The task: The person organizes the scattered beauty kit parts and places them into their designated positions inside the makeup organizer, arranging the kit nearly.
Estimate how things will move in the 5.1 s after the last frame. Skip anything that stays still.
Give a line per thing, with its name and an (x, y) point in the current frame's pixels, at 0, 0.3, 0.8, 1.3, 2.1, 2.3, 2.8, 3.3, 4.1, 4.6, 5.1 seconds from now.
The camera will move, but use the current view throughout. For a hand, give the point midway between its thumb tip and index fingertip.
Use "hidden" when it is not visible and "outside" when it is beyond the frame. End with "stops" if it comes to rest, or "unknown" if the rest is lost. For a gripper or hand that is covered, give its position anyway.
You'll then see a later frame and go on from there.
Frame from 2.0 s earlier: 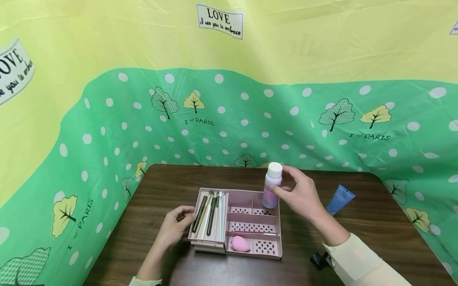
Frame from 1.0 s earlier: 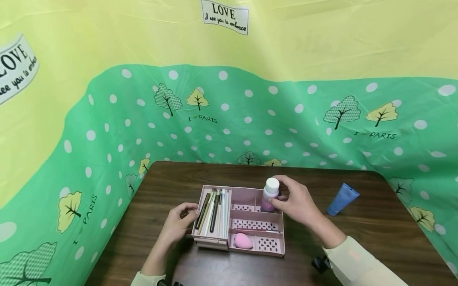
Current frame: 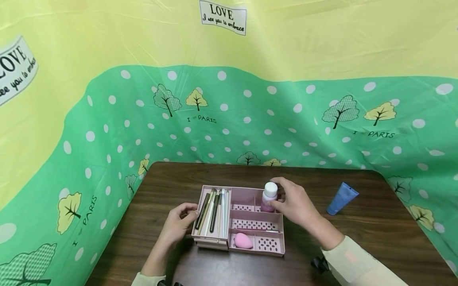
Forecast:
blue cosmetic tube: (342, 199) (342, 199) (342, 199) (342, 199) (342, 199) (342, 199) (342, 199) (342, 199) (342, 198) (343, 194) (337, 189)
right hand: (278, 193) (278, 195) (287, 195) (303, 196) (330, 210) (335, 210) (350, 212) (357, 207) (357, 201) (357, 196) (352, 191)

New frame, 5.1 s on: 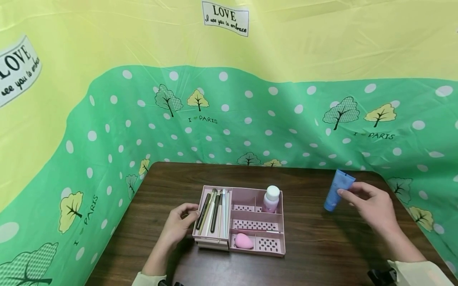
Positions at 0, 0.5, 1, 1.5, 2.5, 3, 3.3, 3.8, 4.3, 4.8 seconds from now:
blue cosmetic tube: (339, 190) (333, 184) (321, 175) (305, 166) (264, 173) (250, 182) (247, 187) (243, 195) (243, 195) (241, 200)
right hand: (352, 191) (346, 185) (335, 177) (318, 168) (275, 172) (261, 182) (257, 187) (253, 194) (253, 194) (250, 200)

